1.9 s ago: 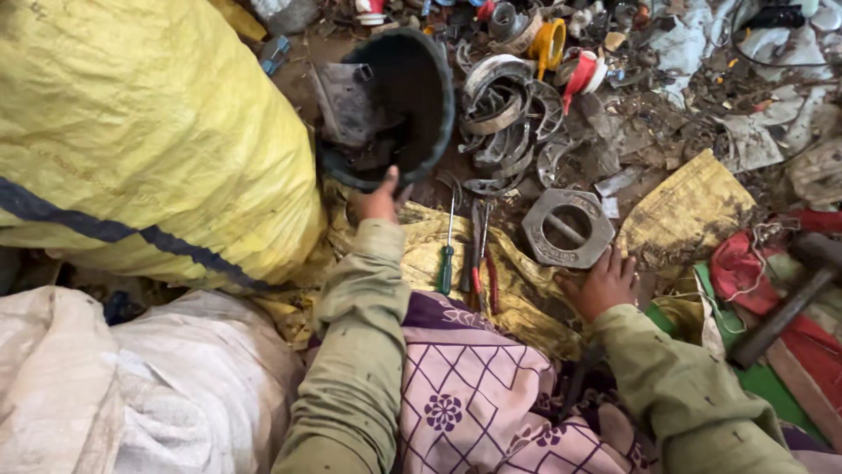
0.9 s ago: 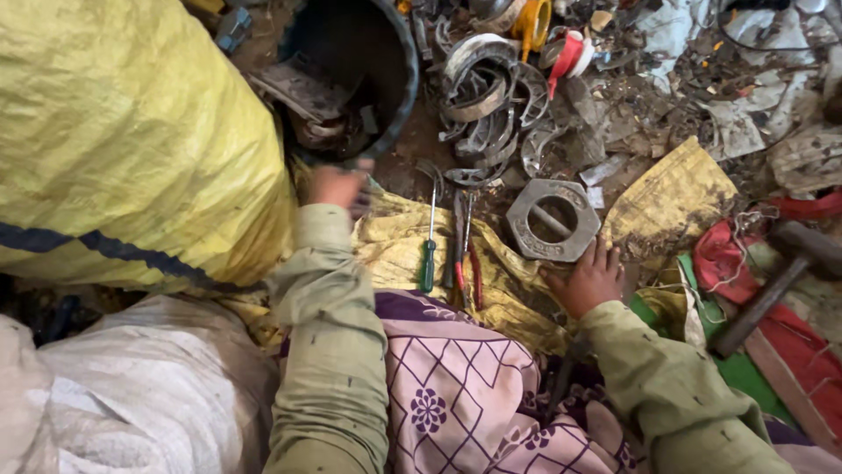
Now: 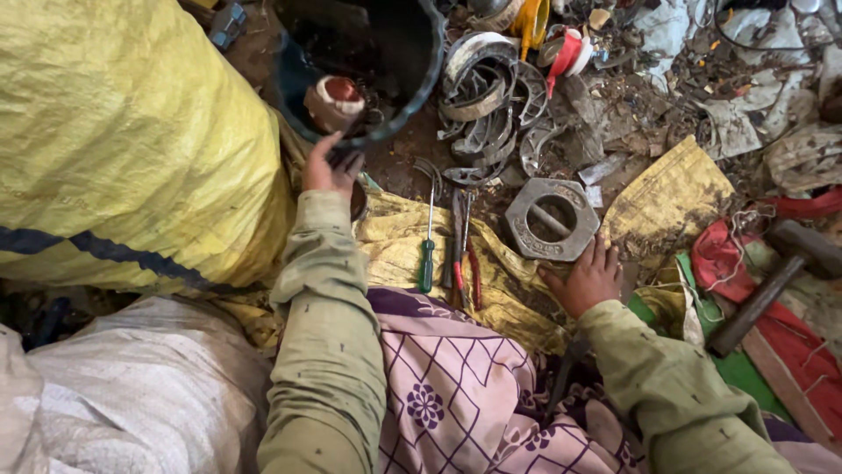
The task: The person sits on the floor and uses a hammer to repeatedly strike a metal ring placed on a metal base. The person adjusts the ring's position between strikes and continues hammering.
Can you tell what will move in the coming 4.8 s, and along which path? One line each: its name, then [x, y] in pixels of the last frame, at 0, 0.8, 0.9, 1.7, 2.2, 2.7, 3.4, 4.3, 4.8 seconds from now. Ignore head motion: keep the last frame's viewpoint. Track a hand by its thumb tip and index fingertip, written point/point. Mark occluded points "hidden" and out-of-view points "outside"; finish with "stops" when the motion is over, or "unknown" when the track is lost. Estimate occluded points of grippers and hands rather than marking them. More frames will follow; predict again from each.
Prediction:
dark blue plastic basin with scrap: [358, 63] [325, 53] [328, 61] [328, 56] [331, 51] [323, 50] [330, 66] stops
left hand: [333, 133]/[335, 130] [319, 113]/[314, 108] [319, 117]/[313, 111] [313, 120]/[336, 111] [303, 120]/[323, 118] [323, 110]/[344, 105] [305, 111]/[314, 129] [346, 213]/[324, 196] [495, 160]/[440, 122]
right hand: [539, 273]/[597, 235] [543, 266]/[600, 225] [543, 265]/[601, 225] [543, 261]/[601, 222] [541, 267]/[600, 227] [534, 268]/[592, 230] [529, 261]/[587, 222] [518, 259]/[568, 219] [522, 275]/[576, 235]

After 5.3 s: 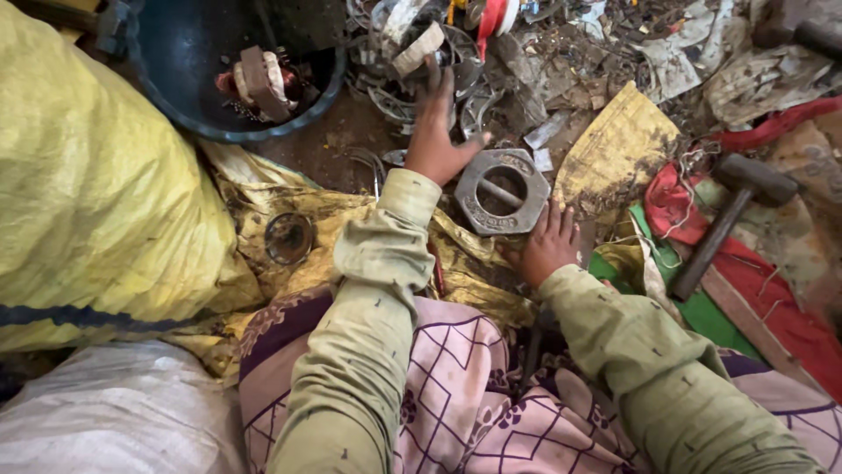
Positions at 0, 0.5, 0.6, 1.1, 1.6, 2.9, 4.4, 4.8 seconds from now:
round silver metal housing ring: [405, 21] [399, 34] [399, 34] [399, 34] [399, 34] [399, 34] [436, 85] [439, 86]
brake shoe with tan lining: [417, 50] [407, 83] [407, 83] [407, 83] [407, 83] [407, 83] [414, 142] [427, 141]
left hand: [486, 138]/[444, 61] [354, 106]/[337, 92] [377, 109]/[375, 98] [373, 94]/[376, 79] [418, 138]/[437, 106] [475, 156]/[465, 154] [463, 152]/[447, 173] [465, 144]/[447, 165]
right hand: [498, 249]/[550, 200] [489, 245]/[543, 198] [490, 244]/[542, 197] [487, 243]/[541, 198] [477, 247]/[529, 200] [553, 105]/[581, 83] [438, 121]/[462, 49] [442, 118]/[468, 40]

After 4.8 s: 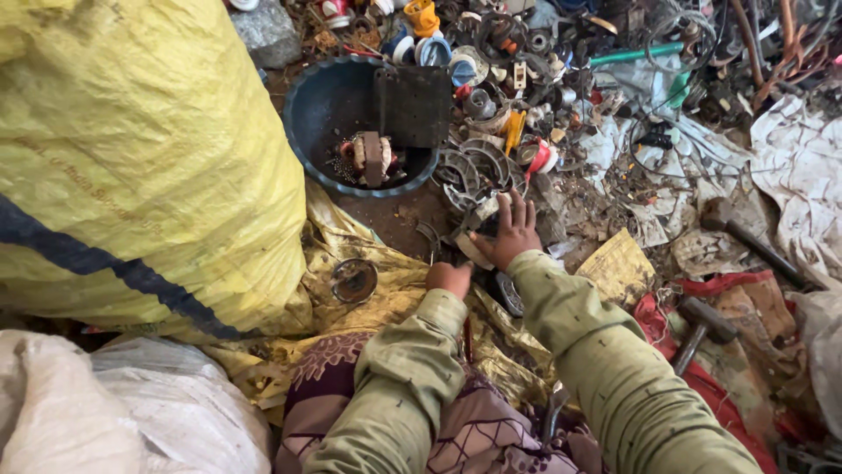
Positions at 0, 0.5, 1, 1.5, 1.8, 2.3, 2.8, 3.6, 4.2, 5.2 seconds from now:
round silver metal housing ring: [484, 213] [500, 195] [533, 70] [449, 203] stops
left hand: [474, 261]/[453, 275] [470, 243]/[461, 261] [473, 242]/[464, 251] [469, 250]/[458, 255] [448, 260]/[437, 259] [374, 256]/[379, 247] [368, 231]/[368, 218] [350, 256]/[344, 239] [357, 300]/[344, 281] [371, 370]/[348, 341]
right hand: [468, 236]/[500, 187] [520, 187]/[516, 165] [590, 63]/[627, 43] [555, 275]/[573, 249] [558, 378]/[570, 362] [458, 367]/[469, 339] [435, 333]/[441, 323] [682, 461]/[689, 450] [667, 449]/[677, 425] [601, 295]/[622, 270]

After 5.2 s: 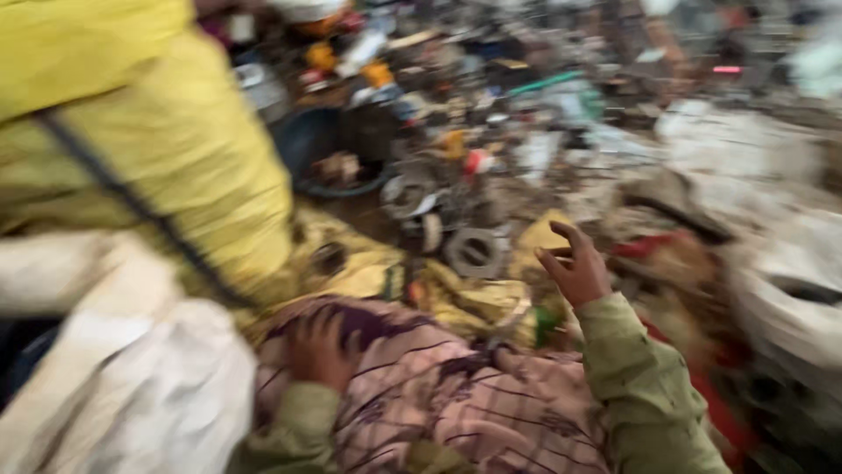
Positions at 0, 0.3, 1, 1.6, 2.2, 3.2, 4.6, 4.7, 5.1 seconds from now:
grey half-ring brake shoe: hidden hidden hidden hidden hidden hidden [522, 281] [517, 278] [507, 292]
left hand: [357, 334]/[338, 313] [350, 336]/[333, 318] [348, 341]/[331, 320] [341, 336]/[326, 318] [350, 234]/[351, 236] [314, 234]/[362, 229] [495, 302]/[516, 284] [513, 308]/[531, 292] [503, 287]/[511, 278]
right hand: [541, 259]/[558, 240] [459, 328]/[456, 296] [449, 327]/[456, 309] [452, 330]/[461, 314] [456, 331]/[465, 323] [514, 274]/[478, 275] [385, 345]/[387, 338] [383, 343]/[385, 335] [381, 345]/[380, 337]

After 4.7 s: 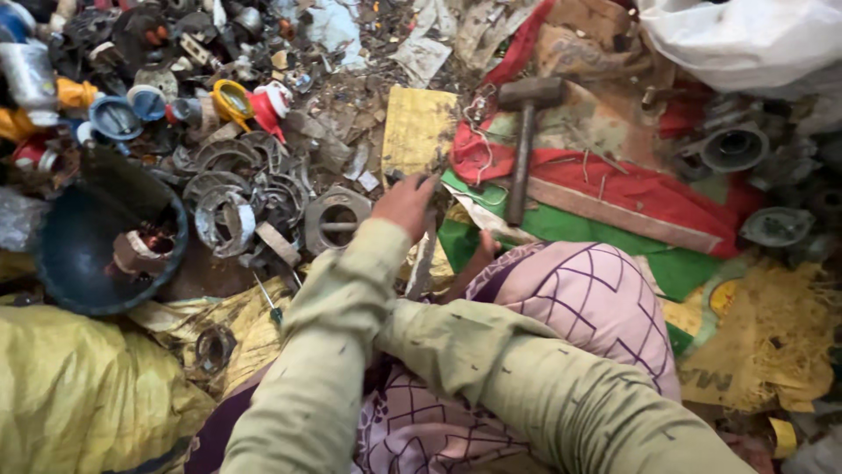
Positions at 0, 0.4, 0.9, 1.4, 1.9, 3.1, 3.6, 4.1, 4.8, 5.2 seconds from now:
grey half-ring brake shoe: [410, 178] [413, 197] [312, 256] [370, 237] [363, 227] [373, 235] [378, 238] [377, 232] [379, 233] [373, 225]
left hand: [428, 211]/[435, 179] [406, 195]/[407, 179] [297, 299]/[292, 279] [356, 265]/[349, 240] [345, 257]/[349, 236] [357, 269]/[358, 242] [352, 263]/[360, 239] [375, 272]/[368, 252] [381, 251]/[370, 239] [375, 242]/[368, 226]
right hand: [336, 341]/[337, 327] [331, 350]/[331, 337] [369, 294]/[370, 269] [390, 241]/[377, 207] [382, 226]/[383, 205] [400, 222]/[392, 221] [403, 226]/[394, 219] [394, 234]/[380, 218] [450, 139]/[438, 153] [466, 133]/[453, 154]

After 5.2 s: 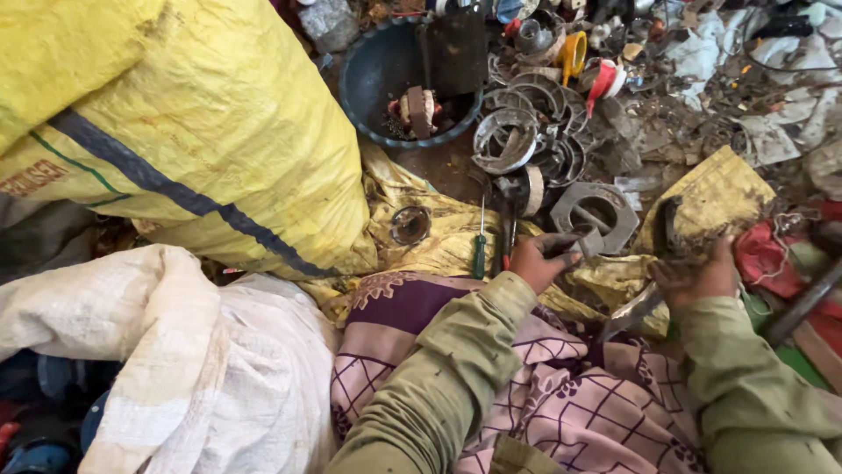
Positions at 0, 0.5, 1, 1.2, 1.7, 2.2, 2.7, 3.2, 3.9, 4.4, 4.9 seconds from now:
grey half-ring brake shoe: [585, 244] [592, 249] [584, 236] [605, 235] [592, 252] [585, 236] [573, 233] [602, 239] [614, 234] [613, 235] [605, 237]
long curved metal blade tool: [634, 309] [634, 309] [634, 309] [638, 326] [643, 312] outside [705, 268] [695, 255] outside outside [640, 200]
dark curved brake lining strip: [664, 221] [716, 207] [757, 216] stops
left hand: [576, 257]/[577, 240] [579, 257]/[578, 243] [564, 242]/[571, 230] [568, 245]/[577, 232] [575, 266]/[574, 240] [577, 256]/[557, 237] [580, 250]/[556, 233] [575, 256]/[579, 229] [579, 254]/[586, 228] stops
right hand: [733, 238]/[681, 240] [779, 229]/[735, 230] [649, 316]/[645, 318] [635, 318]/[624, 322] [646, 316]/[634, 317] [788, 289]/[813, 256] [687, 305]/[678, 296] [689, 304]/[669, 309] [818, 270]/[831, 270] [772, 285]/[777, 284] [656, 315]/[669, 314]

